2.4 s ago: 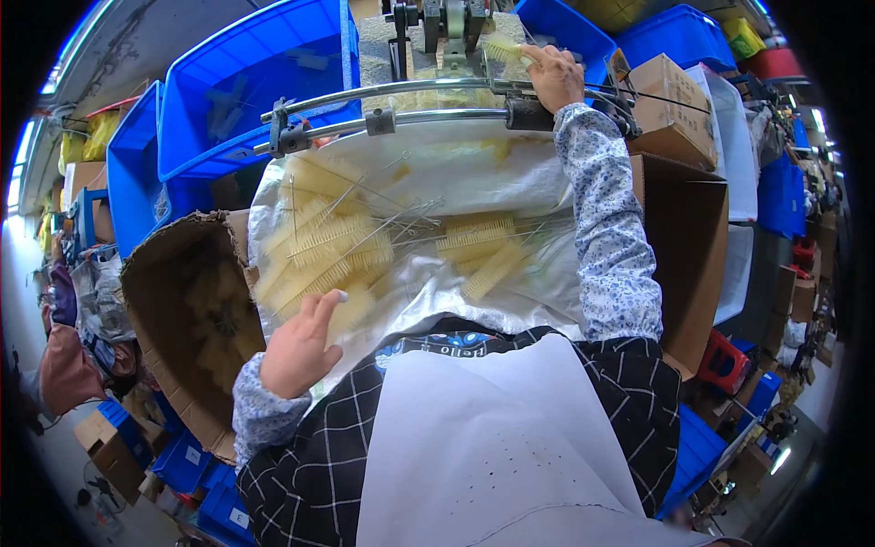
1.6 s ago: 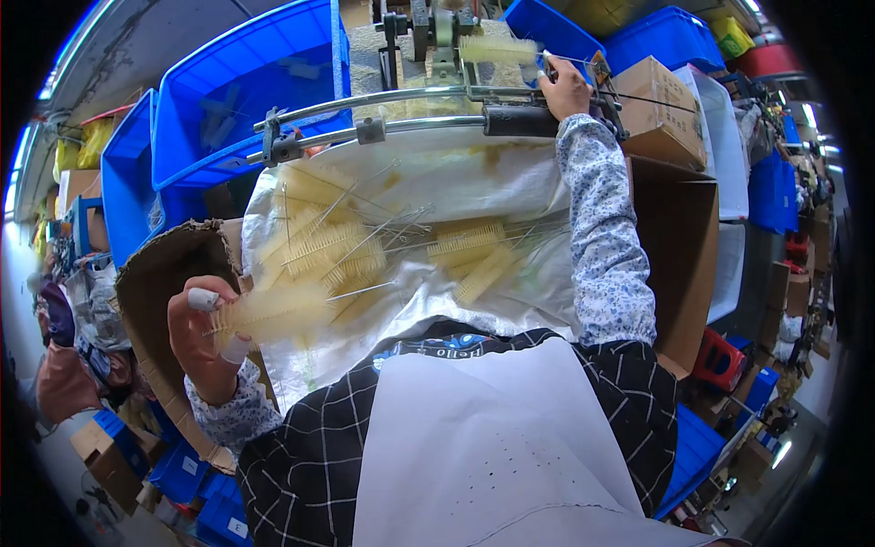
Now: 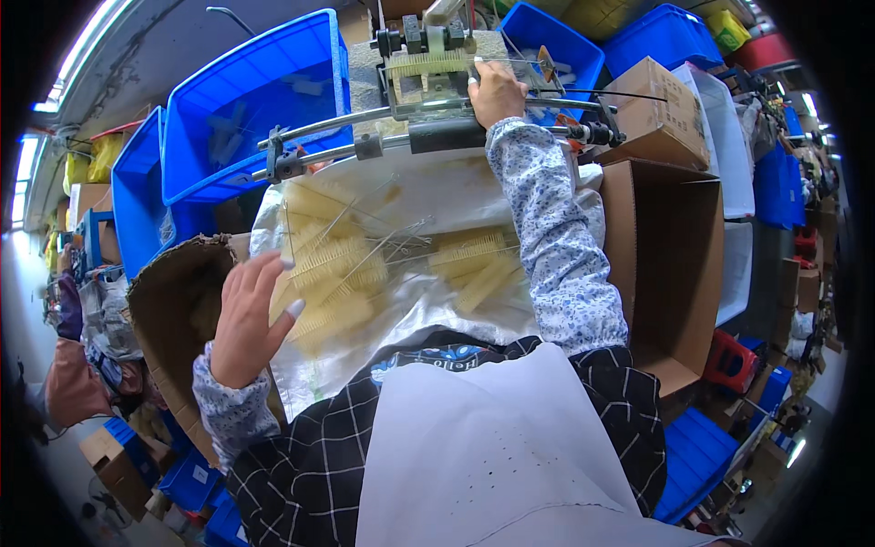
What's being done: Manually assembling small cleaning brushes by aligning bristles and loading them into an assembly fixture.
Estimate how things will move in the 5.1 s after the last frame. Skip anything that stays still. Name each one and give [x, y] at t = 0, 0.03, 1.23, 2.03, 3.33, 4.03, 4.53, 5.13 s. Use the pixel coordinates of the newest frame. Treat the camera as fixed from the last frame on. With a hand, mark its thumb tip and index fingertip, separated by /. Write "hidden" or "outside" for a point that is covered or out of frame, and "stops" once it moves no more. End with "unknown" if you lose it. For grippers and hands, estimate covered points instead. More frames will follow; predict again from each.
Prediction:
yellow wire-stem bottle brush: [432, 63] [433, 62] [425, 69] [422, 70] [420, 70] [414, 71] [416, 72] [463, 68]
sliding metal carriage with black grip: [450, 135] [451, 135] [443, 140] [437, 140] [434, 142] [426, 144] [430, 144] [480, 138]
left hand: [289, 304]/[285, 266] [301, 292]/[301, 252] [575, 106]/[566, 85] [566, 105]/[560, 83] [566, 102]/[556, 82] [562, 102]/[552, 81] [564, 103]/[554, 83] [595, 106]/[591, 91]
right hand: [475, 83]/[480, 66] [475, 83]/[480, 65] [474, 87]/[482, 66] [466, 88]/[474, 65] [460, 89]/[468, 66] [455, 88]/[463, 66] [457, 90]/[465, 69] [506, 91]/[511, 70]

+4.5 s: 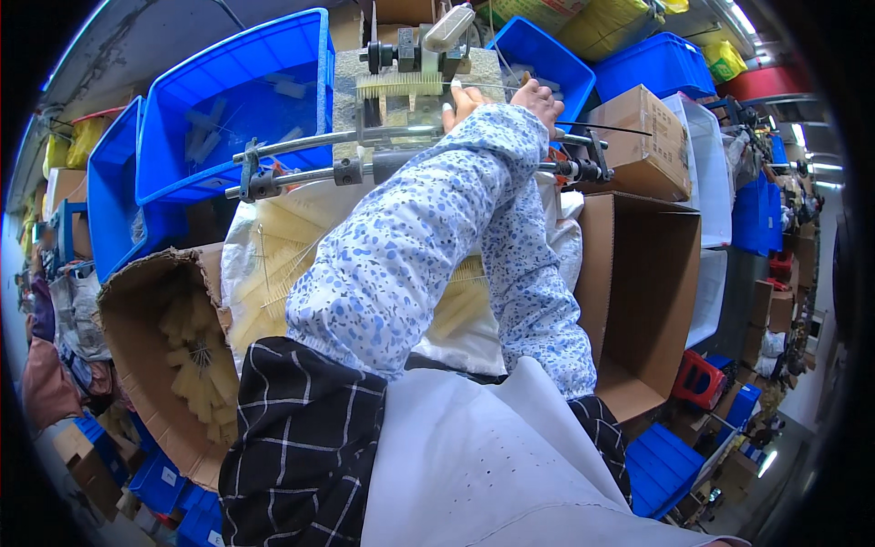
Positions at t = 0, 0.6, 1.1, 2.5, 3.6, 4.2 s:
yellow wire-stem bottle brush: [406, 86] [455, 86] [460, 87] [462, 284] stops
yellow wire-stem bottle brush: hidden hidden hidden [300, 341] [481, 93] [483, 83]
sliding metal carriage with black grip: [413, 165] [465, 162] [472, 163] [508, 162] stops
left hand: [556, 134]/[548, 112] [587, 138]/[584, 122] [596, 140]/[592, 124] [285, 371]/[270, 331] [318, 332]/[319, 296] [280, 349]/[272, 321]
right hand: [447, 113]/[458, 90] [498, 117]/[505, 94] [507, 116]/[513, 96] [518, 254]/[499, 219] [507, 105]/[497, 90] [515, 100]/[508, 74]

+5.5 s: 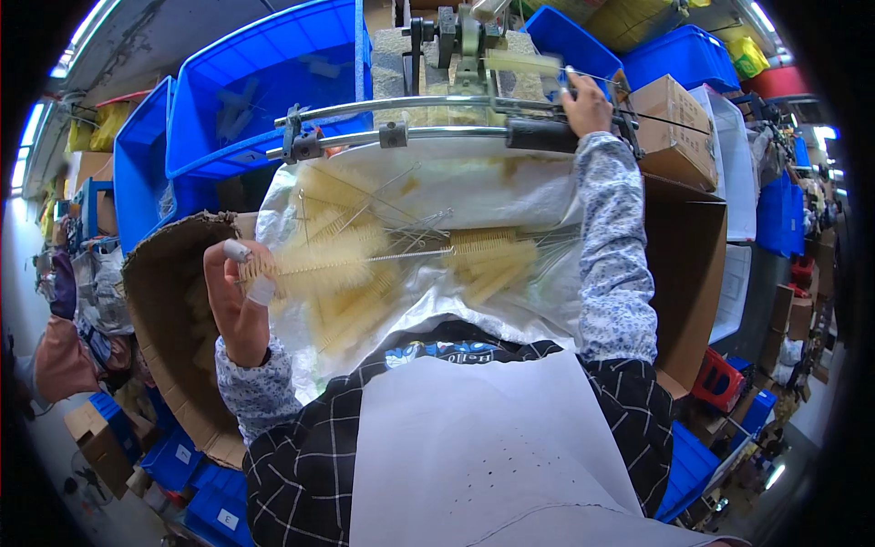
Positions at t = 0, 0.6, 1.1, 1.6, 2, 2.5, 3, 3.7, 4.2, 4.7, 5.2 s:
yellow wire-stem bottle brush: [524, 63] [559, 138] [486, 239] [486, 239] [486, 239] [486, 239] [486, 239] [486, 239] [486, 239] hidden hidden
yellow wire-stem bottle brush: [325, 264] [393, 251] [524, 87] [516, 66] [516, 64] [530, 64] [466, 58] [526, 62] [563, 126] [488, 247] [488, 247]
yellow wire-stem bottle brush: hidden hidden [360, 304] [352, 304] [337, 312] [345, 294] [342, 301] [338, 298] [368, 263] [519, 82] [517, 68]
sliding metal carriage with black grip: [544, 134] [552, 136] [552, 136] [552, 136] [552, 136] [554, 134] [475, 131] [546, 133] stops
left hand: [268, 281]/[244, 245] [349, 246]/[342, 218] [357, 334]/[361, 295] [332, 342]/[334, 309] [309, 338]/[287, 307] [318, 315]/[290, 286] [319, 323]/[291, 294] [300, 316]/[275, 286] [315, 269]/[303, 237] [350, 286]/[346, 242] [318, 297]/[321, 264]
right hand: [563, 90]/[568, 74] [619, 146]/[611, 124] [544, 110]/[532, 95] [542, 82]/[529, 64] [544, 77]/[533, 60] [572, 95]/[583, 72] [507, 82]/[512, 61] [566, 88]/[571, 71] [619, 144]/[608, 126] [538, 113]/[531, 103] [546, 86]/[534, 69]

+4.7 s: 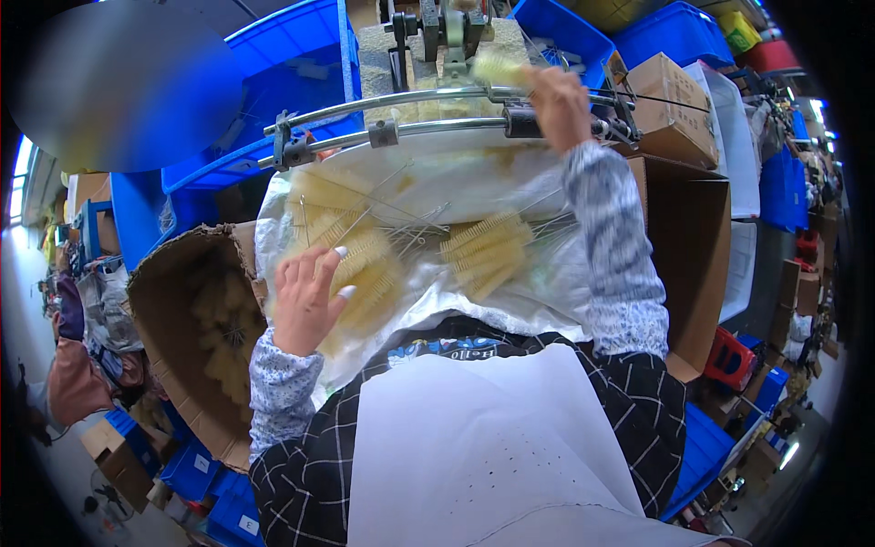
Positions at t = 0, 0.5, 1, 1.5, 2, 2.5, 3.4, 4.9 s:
yellow wire-stem bottle brush: [503, 71] [501, 56] [500, 48] [494, 50] [425, 51] [519, 47] [496, 262] [496, 262]
yellow wire-stem bottle brush: [349, 256] [345, 258] [347, 285] [322, 311] [332, 307] [313, 274] [488, 80] [500, 50]
yellow wire-stem bottle brush: hidden hidden hidden hidden hidden hidden [351, 304] [319, 307]
sliding metal carriage with black grip: [540, 123] [540, 123] [540, 123] [519, 122] [442, 126] [549, 121] [536, 123] [525, 122]
left hand: [349, 291]/[340, 248] [318, 305]/[318, 272] [314, 337]/[312, 324] [301, 354]/[273, 317] [309, 353]/[282, 320] [282, 322]/[256, 286] [358, 331]/[329, 290] [290, 336]/[260, 307]
right hand: [526, 101]/[517, 91] [532, 72]/[518, 56] [528, 58]/[511, 40] [537, 75]/[543, 55] [472, 74]/[478, 53] [570, 58]/[571, 49] [518, 112]/[508, 100] [543, 74]/[550, 56]

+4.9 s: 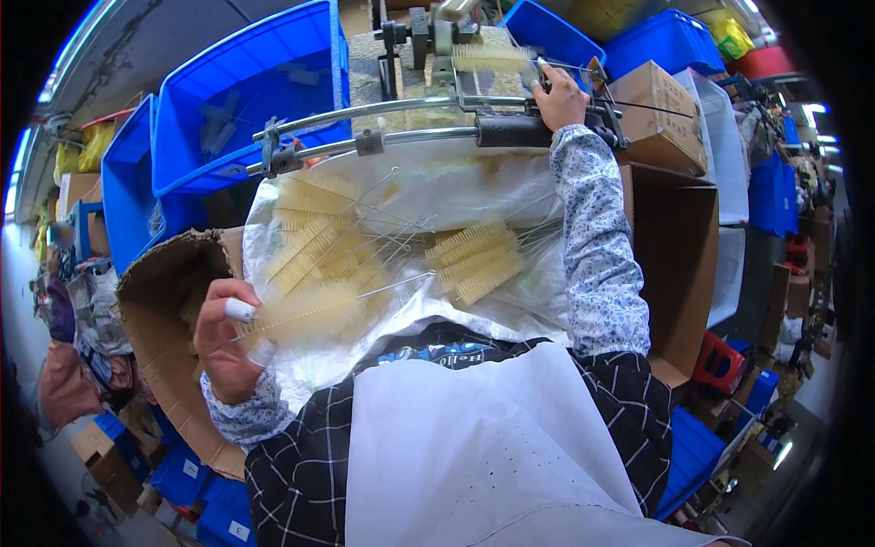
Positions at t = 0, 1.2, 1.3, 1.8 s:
yellow wire-stem bottle brush: [492, 59] [515, 58] [544, 74] [473, 251]
yellow wire-stem bottle brush: [308, 313] [298, 279] [311, 274] [431, 145]
sliding metal carriage with black grip: [515, 131] [541, 131] stops
left hand: [279, 341]/[249, 312] [233, 312]/[213, 270] [254, 295]/[231, 264] [333, 293]/[301, 245]
right hand: [534, 83]/[542, 65] [571, 69]/[569, 60] [602, 94]/[596, 86] [480, 159]/[468, 143]

